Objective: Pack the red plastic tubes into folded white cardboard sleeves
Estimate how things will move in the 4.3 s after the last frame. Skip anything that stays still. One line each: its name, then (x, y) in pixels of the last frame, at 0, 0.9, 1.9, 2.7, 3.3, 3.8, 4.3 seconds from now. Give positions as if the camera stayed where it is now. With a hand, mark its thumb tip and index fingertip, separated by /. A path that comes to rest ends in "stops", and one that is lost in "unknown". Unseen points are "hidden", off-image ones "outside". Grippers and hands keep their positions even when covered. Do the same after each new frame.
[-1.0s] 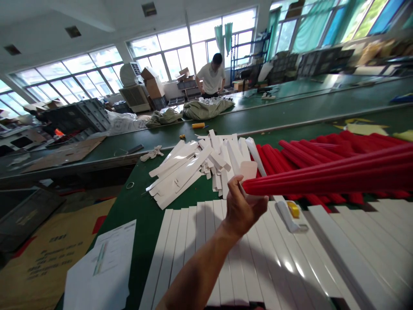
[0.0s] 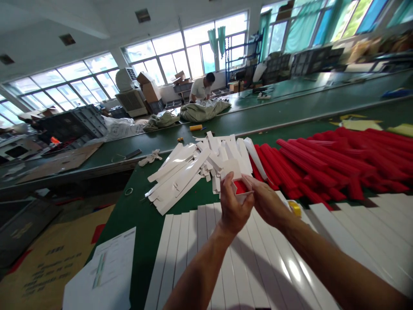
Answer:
white cardboard sleeve: (240, 195) (242, 197) (242, 205) (248, 202) (249, 204) (250, 206) (244, 204)
left hand: (252, 193)/(233, 174) (239, 191)/(241, 178) (246, 196)/(253, 180) (243, 194)/(256, 180) (243, 195)/(255, 183) (244, 196)/(256, 183) (244, 193)/(249, 182)
right hand: (247, 179)/(237, 177) (255, 183)/(245, 177) (232, 198)/(239, 172) (264, 201)/(265, 182) (300, 217)/(303, 220) (306, 228)/(311, 232) unknown

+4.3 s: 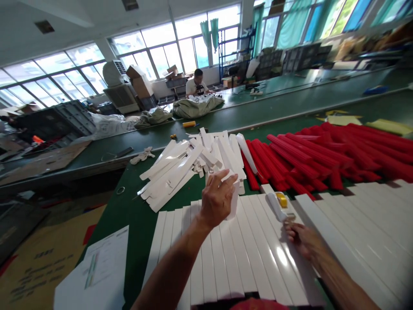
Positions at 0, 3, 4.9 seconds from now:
white cardboard sleeve: (232, 198) (250, 226) (138, 241)
left hand: (232, 188)/(237, 177) (153, 219)/(149, 220) (147, 240)/(145, 232)

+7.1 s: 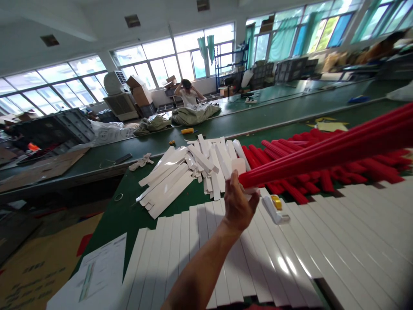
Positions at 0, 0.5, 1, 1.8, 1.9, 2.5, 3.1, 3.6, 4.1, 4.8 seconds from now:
white cardboard sleeve: (244, 188) (237, 192) (226, 183) (226, 188) (226, 187) (224, 192) (223, 196) (228, 191) (228, 193) (224, 191)
bunch of red plastic tubes: hidden (237, 178) (227, 175) hidden hidden hidden hidden hidden hidden hidden
left hand: (260, 192)/(237, 172) (252, 189)/(227, 169) (234, 181)/(220, 163) (228, 182)/(226, 166) (229, 181)/(226, 163) (223, 174)/(227, 164) (223, 182)/(229, 171) (224, 183)/(230, 170) (226, 182)/(232, 170) (224, 180)/(228, 169)

